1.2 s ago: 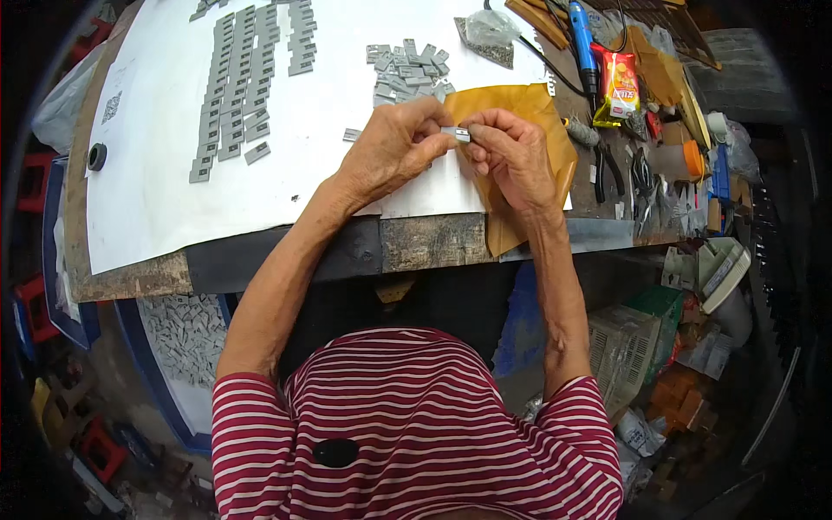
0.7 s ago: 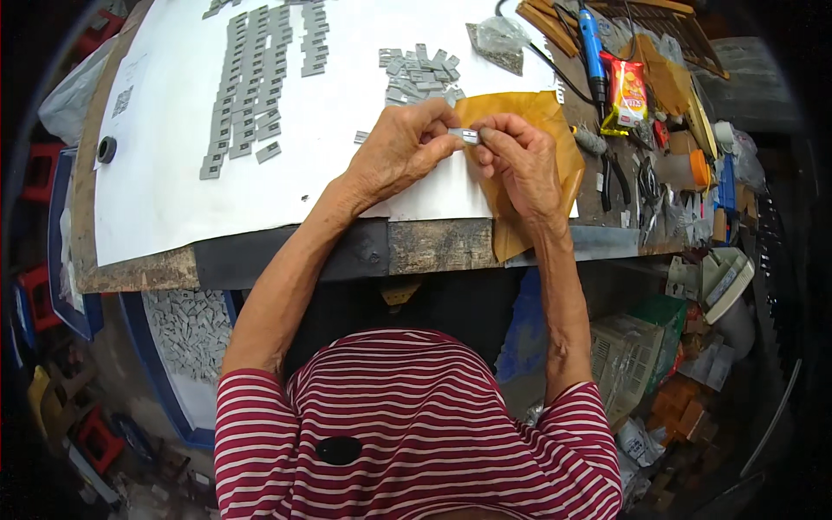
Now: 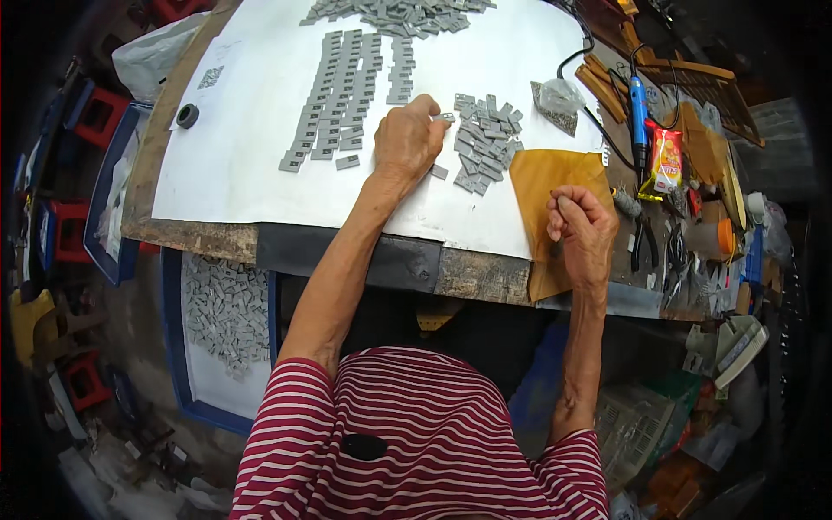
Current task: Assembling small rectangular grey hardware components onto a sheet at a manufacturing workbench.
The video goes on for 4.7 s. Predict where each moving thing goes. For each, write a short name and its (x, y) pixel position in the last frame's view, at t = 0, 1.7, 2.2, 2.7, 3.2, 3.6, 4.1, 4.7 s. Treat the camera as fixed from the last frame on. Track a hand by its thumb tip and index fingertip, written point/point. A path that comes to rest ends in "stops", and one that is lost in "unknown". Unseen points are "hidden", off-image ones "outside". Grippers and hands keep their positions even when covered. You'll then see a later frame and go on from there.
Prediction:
small grey rectangular plate: (446, 118) hidden hidden (394, 108) stops
small grey rectangular plate: (438, 172) (438, 172) (438, 172) (438, 172) (447, 149) (483, 157) (517, 141) (507, 140)
left hand: (442, 123)/(433, 117) (391, 112)/(389, 106) (407, 112)/(406, 107) (438, 169)/(433, 159) (448, 155)/(449, 143) (478, 153)/(477, 148) (511, 143)/(506, 136) (505, 142)/(500, 135)

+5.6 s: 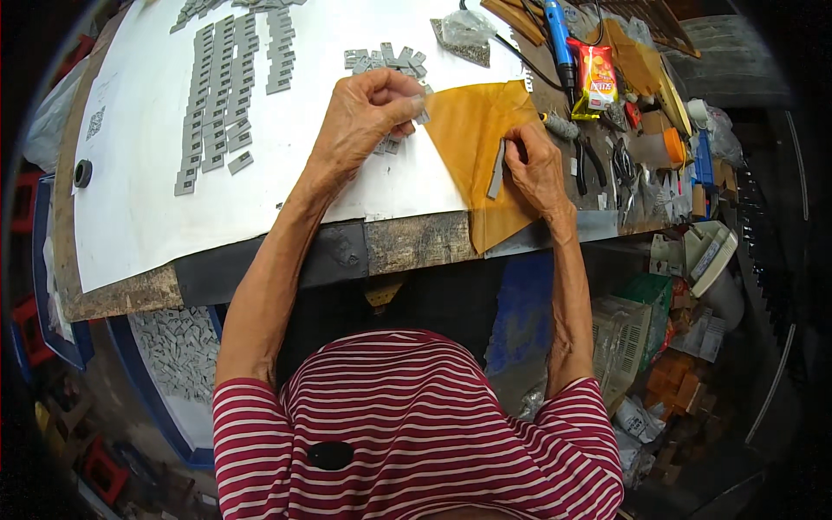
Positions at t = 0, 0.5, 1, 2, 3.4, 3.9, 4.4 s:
tiny metal clip insert: hidden hidden hidden hidden (496, 132) (480, 132) (459, 130)
right hand: (515, 143)/(516, 139) (516, 143)/(515, 138) (516, 142)/(516, 140) (519, 141)/(519, 142) (506, 132)/(507, 142) (491, 129)/(491, 137) (469, 128)/(467, 136)

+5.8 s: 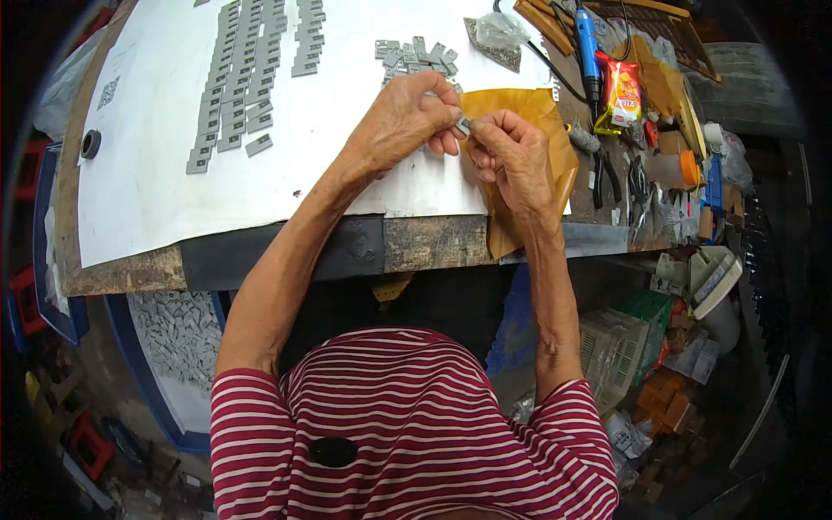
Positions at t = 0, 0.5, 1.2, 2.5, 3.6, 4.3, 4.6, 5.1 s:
small grey rectangular plate: (463, 126) (464, 127) (478, 127) (486, 136) (327, 98) (305, 95) (305, 94) (305, 82)
tiny metal clip insert: (467, 125) (467, 125) (479, 127) (482, 136) hidden hidden hidden hidden
left hand: (458, 113)/(457, 111) (455, 115)/(455, 114) (468, 127)/(466, 119) (467, 141)/(469, 123) (331, 98)/(320, 87) (296, 99)/(291, 88) (298, 96)/(294, 87) (295, 83)/(294, 75)
right hand: (475, 123)/(476, 133) (475, 123)/(470, 130) (489, 122)/(487, 132) (492, 131)/(488, 137) (531, 154)/(525, 158) (547, 174)/(539, 175) (558, 181)/(549, 181) (561, 186)/(552, 188)

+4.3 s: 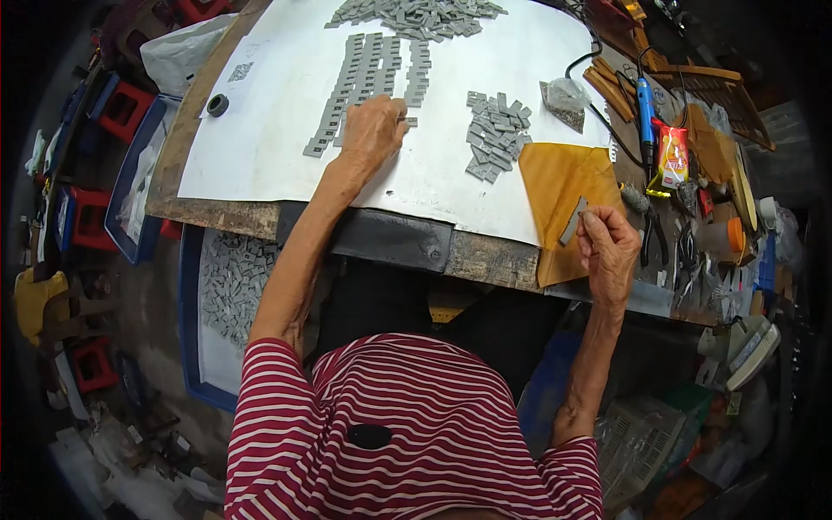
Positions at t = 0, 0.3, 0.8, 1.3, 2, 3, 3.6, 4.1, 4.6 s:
tiny metal clip insert: hidden hidden hidden hidden hidden hidden (594, 191) (582, 182) (561, 174)
left hand: (402, 125)/(399, 115) (403, 124)/(401, 115) (402, 112)/(402, 106) (453, 127)/(456, 122) (496, 155)/(501, 148) unknown
right hand: (592, 214)/(586, 215) (602, 222)/(595, 223) (604, 228)/(598, 231) (604, 230)/(598, 231) (599, 231)/(594, 233) (593, 206)/(595, 203) (599, 197)/(596, 199) (587, 185)/(584, 186) (569, 175)/(566, 180)

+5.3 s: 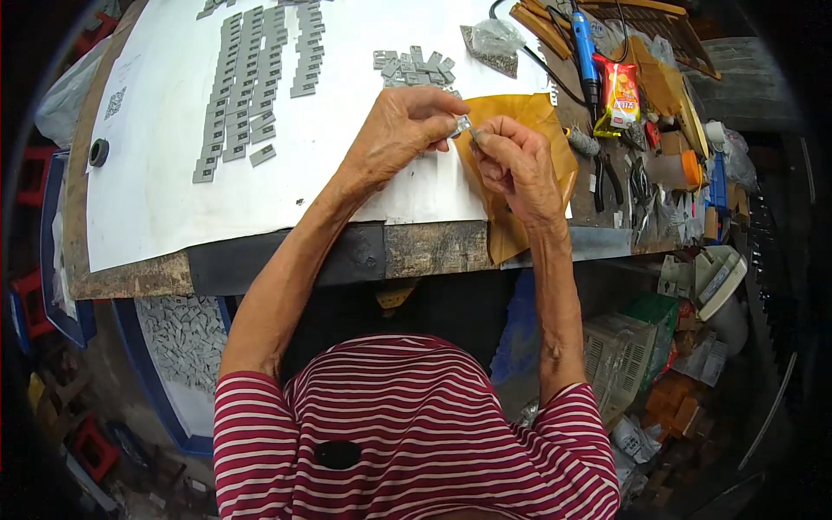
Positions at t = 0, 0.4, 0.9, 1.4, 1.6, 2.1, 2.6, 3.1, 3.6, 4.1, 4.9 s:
small grey rectangular plate: (460, 125) (466, 132) (465, 128) (469, 137) (468, 140) (468, 141) (467, 143) (468, 144) (469, 145) (472, 143) (477, 142)
left hand: (457, 125)/(462, 112) (464, 134)/(471, 124) (464, 132)/(471, 129) (460, 128)/(468, 132) (460, 130)/(466, 135) (459, 132)/(466, 137) (459, 134)/(466, 140) (461, 135)/(468, 141) (462, 136)/(469, 142) (468, 151)/(472, 139) (473, 149)/(473, 133)

